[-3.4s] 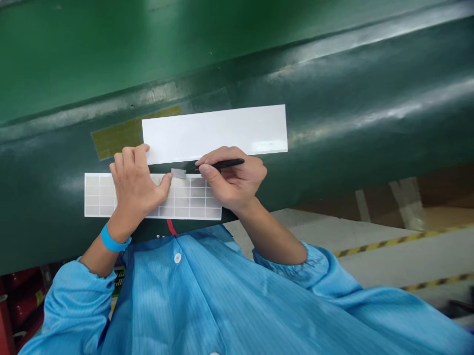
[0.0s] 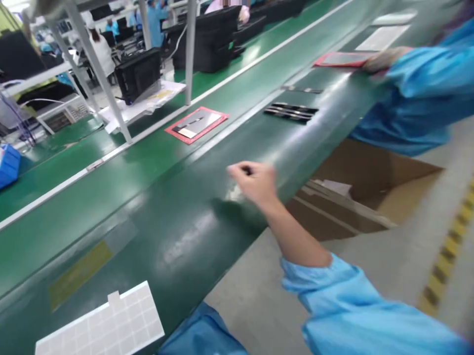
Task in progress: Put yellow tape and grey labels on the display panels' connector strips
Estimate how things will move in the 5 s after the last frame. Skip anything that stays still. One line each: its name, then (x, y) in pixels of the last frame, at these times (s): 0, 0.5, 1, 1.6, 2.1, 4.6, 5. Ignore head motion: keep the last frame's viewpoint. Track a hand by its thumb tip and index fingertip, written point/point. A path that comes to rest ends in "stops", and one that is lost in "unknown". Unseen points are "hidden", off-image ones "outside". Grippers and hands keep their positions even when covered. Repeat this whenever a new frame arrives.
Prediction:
black tweezers: (247, 171) hidden hidden (180, 219) (162, 282) (119, 300) (109, 277)
sheet of grey labels: (102, 329) (102, 329) (102, 329) outside outside outside outside
silver display panel with connector strip: (197, 124) (180, 144) (175, 166) (169, 194) (153, 236) (143, 247) (143, 247)
pink bubble wrap sleeve: (197, 125) (182, 145) (177, 166) (171, 194) (155, 236) (153, 247) (153, 247)
small grey label: (113, 298) (113, 298) (113, 298) (105, 328) (35, 342) (49, 343) (49, 343)
right hand: (232, 164)/(234, 169) (165, 160)/(170, 157) unknown

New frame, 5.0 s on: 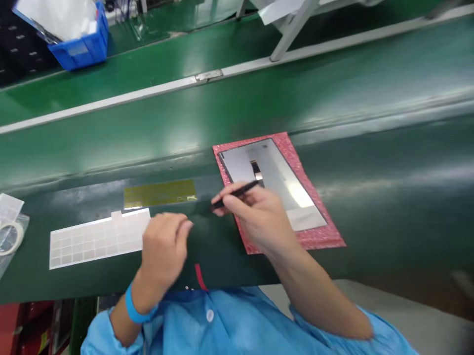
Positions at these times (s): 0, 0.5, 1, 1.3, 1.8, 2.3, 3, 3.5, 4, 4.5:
black tweezers: (236, 193) (221, 173) (220, 172) (220, 171) (258, 164) (351, 185) (332, 191) stops
small piece of yellow tape: hidden (196, 189) (196, 189) (196, 188) (219, 184) (287, 187) (287, 213) (290, 212) stops
left hand: (188, 220)/(190, 221) (188, 199)/(189, 188) (190, 199)/(191, 189) (191, 198)/(191, 188) (188, 197)/(188, 186) (269, 242)/(258, 216) (272, 245)/(276, 221) (272, 246)/(273, 222) stops
right hand: (217, 196)/(218, 198) (209, 172)/(213, 174) (206, 170)/(213, 175) (205, 169)/(213, 173) (247, 159)/(250, 167) (351, 175)/(348, 185) (307, 182)/(325, 195) (309, 185)/(322, 194) (305, 186)/(324, 197) (299, 186)/(330, 200)

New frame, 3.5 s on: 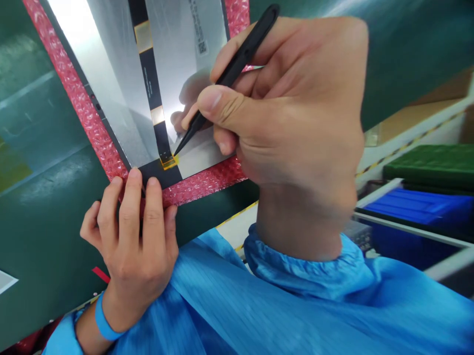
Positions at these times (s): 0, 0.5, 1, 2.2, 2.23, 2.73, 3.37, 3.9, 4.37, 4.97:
black tweezers: (226, 81) (227, 82) (230, 81) (233, 76) (233, 76) (233, 80) (258, 71) (246, 82) hidden outside
sheet of grey labels: (6, 282) (6, 282) (6, 282) (6, 282) (6, 282) (6, 282) (6, 282) (6, 282) outside (12, 279)
small piece of yellow tape: (170, 163) (172, 163) (173, 161) (171, 162) (170, 162) (169, 162) hidden hidden (173, 174) (173, 174)
small grey label: hidden hidden hidden hidden hidden hidden hidden hidden outside (12, 237)
left hand: (169, 210)/(159, 181) (170, 208)/(157, 181) (170, 209)/(157, 181) (185, 210)/(169, 169) (188, 210)/(170, 168) (191, 208)/(160, 162) (189, 203)/(172, 161) (186, 199)/(177, 159) outside (29, 301)/(7, 297)
right hand: (172, 85)/(212, 98) (168, 92)/(216, 107) (155, 98)/(225, 115) (175, 93)/(217, 101) (175, 95)/(216, 99) (176, 105)/(221, 99) (211, 68)/(248, 77) (208, 76)/(238, 78) outside/(52, 170) outside

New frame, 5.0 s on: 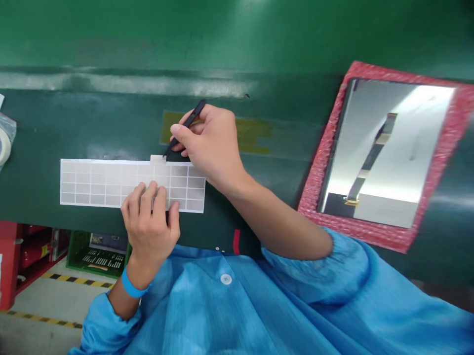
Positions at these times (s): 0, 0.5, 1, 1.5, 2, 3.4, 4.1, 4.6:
black tweezers: (184, 128) (189, 126) outside outside outside outside outside outside
small grey label: (158, 161) (158, 156) (399, 164) (452, 186) (452, 174) (402, 184) stops
left hand: (173, 204)/(165, 190) (181, 200)/(163, 175) (222, 200)/(232, 179) (346, 200)/(362, 185) (331, 205)/(363, 185) (327, 204)/(371, 187) (329, 206)/(369, 186) (336, 207)/(365, 188)
right hand: (171, 130)/(179, 128) (173, 121)/(185, 124) outside outside (467, 129)/outside (411, 154)/(473, 154) (411, 154)/outside (434, 147)/outside

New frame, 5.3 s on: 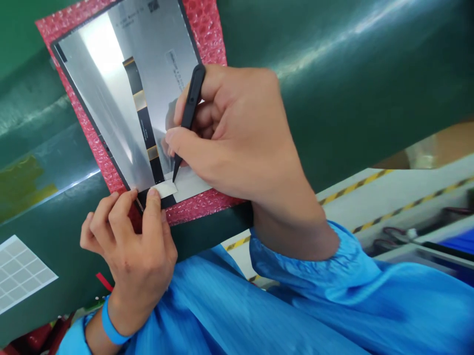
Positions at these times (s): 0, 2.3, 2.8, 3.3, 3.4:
black tweezers: (188, 122) hidden (192, 129) (225, 199) (181, 206)
silver display panel with connector strip: (139, 97) (125, 169) (131, 139) (139, 182) (105, 225)
pink bubble wrap sleeve: (141, 103) (125, 172) (141, 148) (134, 204) (109, 243)
small grey label: (165, 188) (148, 211) (147, 183) (153, 238) (126, 275)
left hand: (157, 214)/(157, 193) (161, 239)/(138, 215) (119, 178)/(96, 161) (112, 230)/(125, 225) (53, 297)/(83, 268)

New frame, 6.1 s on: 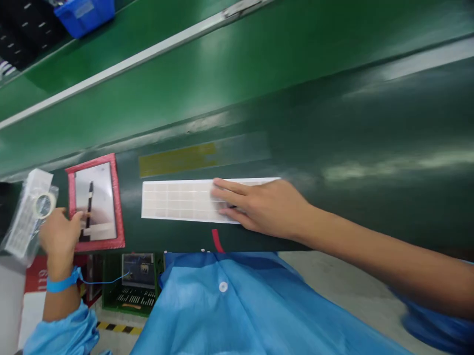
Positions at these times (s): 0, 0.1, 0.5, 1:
black tweezers: (231, 206) (237, 198) (256, 130) (237, 115)
left hand: (87, 210)/(77, 210) (91, 201)/(81, 197) (239, 164)/(232, 181) (199, 155)/(197, 142)
right hand: (224, 204)/(214, 193) (225, 191)/(218, 186) (288, 71)/(252, 127) (218, 121)/(230, 119)

